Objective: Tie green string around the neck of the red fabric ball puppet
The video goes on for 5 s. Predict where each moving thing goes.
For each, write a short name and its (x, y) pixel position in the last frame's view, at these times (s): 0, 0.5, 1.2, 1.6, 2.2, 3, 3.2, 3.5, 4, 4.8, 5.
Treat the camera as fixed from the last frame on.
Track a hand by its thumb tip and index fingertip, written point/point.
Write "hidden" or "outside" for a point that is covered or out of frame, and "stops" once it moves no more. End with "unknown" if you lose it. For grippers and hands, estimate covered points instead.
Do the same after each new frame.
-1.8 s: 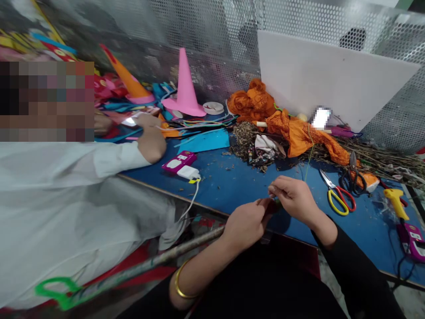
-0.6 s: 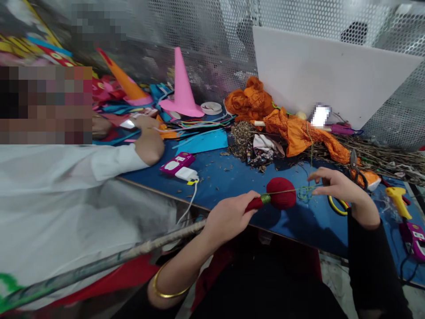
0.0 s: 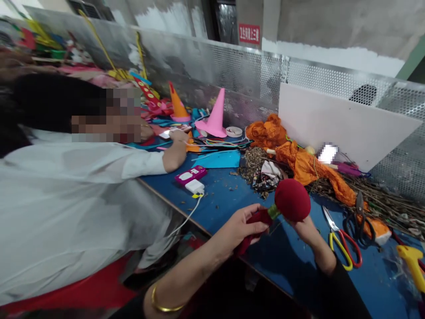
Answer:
red fabric ball puppet on a stick: (291, 201) (281, 191) (284, 199) (290, 209) (304, 222) (308, 230) (306, 228) (282, 207) (295, 219) (284, 203) (284, 205)
green string: (274, 212) (282, 227) (278, 227) (273, 226) (311, 205) (306, 209) (305, 208) (298, 209) (275, 226) (271, 222) (270, 221)
left hand: (272, 226)/(269, 215) (267, 218)/(263, 211) (270, 229)/(272, 217) (268, 232)/(274, 228) (273, 243)/(272, 243) (266, 246)/(273, 242) (265, 246)/(273, 242) (258, 226)/(264, 219) (266, 242)/(268, 232) (268, 226)/(265, 223) (267, 232)/(267, 225)
right hand: (283, 212)/(280, 201) (283, 228)/(274, 237) (280, 221)/(277, 238) (273, 227)/(268, 236) (276, 230)/(273, 240) (283, 221)/(276, 231) (280, 221)/(275, 233) (293, 211)/(295, 223) (301, 201)/(300, 196) (278, 226)/(269, 240) (272, 223)/(271, 239)

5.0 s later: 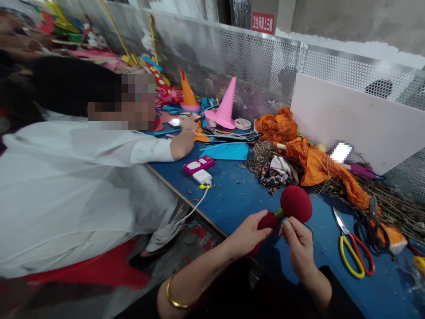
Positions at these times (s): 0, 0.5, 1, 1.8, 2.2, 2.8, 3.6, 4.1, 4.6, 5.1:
red fabric ball puppet on a stick: (296, 204) (294, 207) (300, 213) (305, 218) (292, 202) (302, 212) (290, 201) (284, 197) (289, 205) (302, 217)
green string: (282, 220) (306, 233) (314, 203) (316, 201) (292, 217) (278, 222) (288, 226) (302, 220) (308, 225) (322, 207)
left hand: (278, 231)/(277, 223) (275, 229)/(276, 219) (271, 237)/(280, 233) (271, 244)/(282, 235) (263, 222)/(271, 211) (279, 241)/(277, 228) (274, 228)/(269, 223) (268, 224)/(263, 226) (272, 230)/(271, 217) (275, 236)/(275, 234)
right hand: (285, 222)/(282, 239) (277, 232)/(272, 245) (294, 216)/(291, 230) (286, 221)/(287, 234) (299, 224)/(298, 226) (300, 214)/(300, 197) (295, 229)/(281, 243) (284, 227)/(279, 248) (277, 238)/(273, 254) (286, 229)/(279, 240)

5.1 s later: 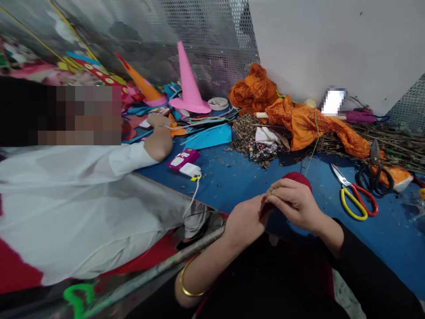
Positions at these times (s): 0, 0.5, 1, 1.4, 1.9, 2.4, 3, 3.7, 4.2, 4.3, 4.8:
red fabric ball puppet on a stick: (296, 181) (305, 187) (308, 190) (308, 190) (290, 189) (271, 166) (273, 165) (276, 164) (289, 164) stops
green string: (308, 166) (311, 167) (312, 168) (312, 169) (304, 169) (260, 184) (264, 191) (272, 187) (273, 180) (275, 180) (276, 182)
left hand: (270, 204)/(272, 202) (269, 212)/(273, 204) (272, 215)/(279, 204) (273, 215)/(279, 205) (263, 210)/(265, 198) (249, 202)/(254, 196) (257, 197)/(260, 196) (266, 194)/(263, 190) (275, 196)/(269, 187) (278, 198)/(271, 189) (282, 191)/(276, 169)
right hand: (270, 198)/(266, 209) (271, 192)/(269, 205) (271, 192)/(271, 205) (273, 191)/(271, 205) (310, 163)/(308, 170) (277, 187)/(270, 176) (272, 199)/(265, 214) (283, 181)/(280, 194) (274, 183)/(275, 182) (274, 183)/(275, 182) (273, 184)/(273, 178)

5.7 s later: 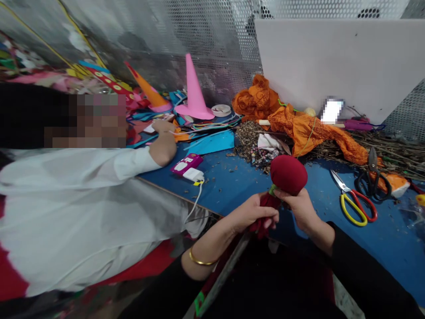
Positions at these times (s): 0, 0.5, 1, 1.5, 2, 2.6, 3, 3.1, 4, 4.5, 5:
red fabric ball puppet on a stick: (288, 175) (286, 176) (276, 168) (281, 170) (274, 170) (275, 168) (273, 168) (272, 168) (293, 185) (276, 208) (277, 212)
green string: (273, 190) (271, 191) (264, 189) (269, 191) (285, 199) (296, 187) (283, 192) (284, 192) (297, 171) (300, 175) (301, 177)
left hand: (280, 212)/(277, 215) (276, 207)/(272, 208) (262, 202)/(262, 206) (271, 204)/(267, 191) (265, 201)/(261, 190) (265, 201)/(262, 190) (264, 199)/(260, 191) (265, 200)/(261, 196) (273, 208)/(271, 209) (267, 217)/(272, 211) (270, 218)/(277, 214)
right hand: (273, 193)/(274, 189) (271, 193)/(273, 189) (273, 197)/(270, 203) (277, 201)/(283, 212) (288, 180)/(284, 184) (272, 198)/(268, 195) (289, 189)/(282, 204) (285, 188)/(281, 205) (278, 201)/(273, 213) (278, 196)/(281, 208) (279, 197)/(282, 208)

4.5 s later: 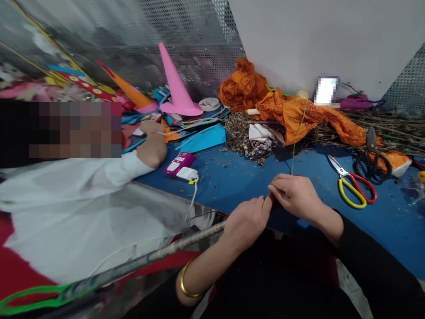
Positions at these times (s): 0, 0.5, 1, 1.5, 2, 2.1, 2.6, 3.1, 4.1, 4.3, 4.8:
red fabric ball puppet on a stick: (272, 198) (273, 202) (288, 184) (280, 170) (268, 163) (276, 169) (275, 168) (275, 164) (301, 176) (303, 176) (305, 182)
green string: (293, 163) (294, 165) (292, 176) (262, 188) (259, 206) (263, 200) (263, 191) (257, 197) (291, 157) (293, 156) (295, 159)
left hand: (262, 208)/(268, 201) (266, 209)/(273, 204) (261, 205)/(267, 193) (259, 206)/(256, 194) (251, 198)/(251, 189) (257, 201)/(258, 193) (263, 204)/(260, 202) (258, 194)/(261, 187) (262, 206)/(269, 200) (262, 206)/(268, 201) (265, 210)/(278, 195)
right hand: (270, 187)/(275, 198) (272, 187)/(277, 198) (294, 175)/(299, 186) (276, 185)/(273, 181) (263, 212)/(257, 221) (267, 202)/(263, 221) (265, 190)/(272, 212) (256, 210)/(257, 219) (270, 186)/(267, 199) (272, 184)/(267, 196) (274, 183)/(271, 196)

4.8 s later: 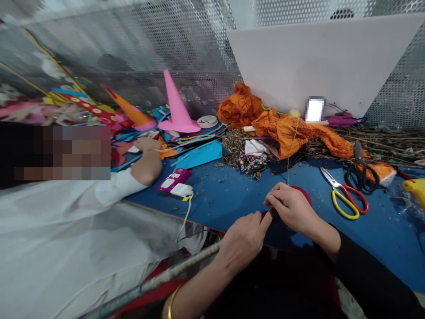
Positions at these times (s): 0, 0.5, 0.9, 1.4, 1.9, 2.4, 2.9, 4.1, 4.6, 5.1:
red fabric ball puppet on a stick: (299, 194) (282, 193) (284, 197) (256, 174) (265, 179) (271, 180) (282, 186) (291, 191) (283, 208) (265, 181)
green string: (288, 173) (281, 186) (270, 208) (256, 203) (256, 203) (251, 205) (258, 184) (283, 176) (285, 176) (254, 198)
left hand: (260, 225)/(273, 209) (255, 218)/(263, 206) (253, 232)/(254, 215) (237, 215)/(240, 199) (250, 216)/(253, 209) (255, 211)/(256, 200) (260, 213)/(266, 207) (258, 224)/(269, 213) (248, 231)/(254, 218) (242, 219)/(243, 206)
right hand: (268, 197)/(266, 210) (282, 179)/(282, 192) (294, 168)/(296, 171) (260, 213)/(255, 219) (260, 209)/(266, 226) (252, 223)/(257, 238) (259, 204)/(255, 216) (268, 203)/(273, 212) (288, 171)/(291, 176) (259, 206)/(254, 200)

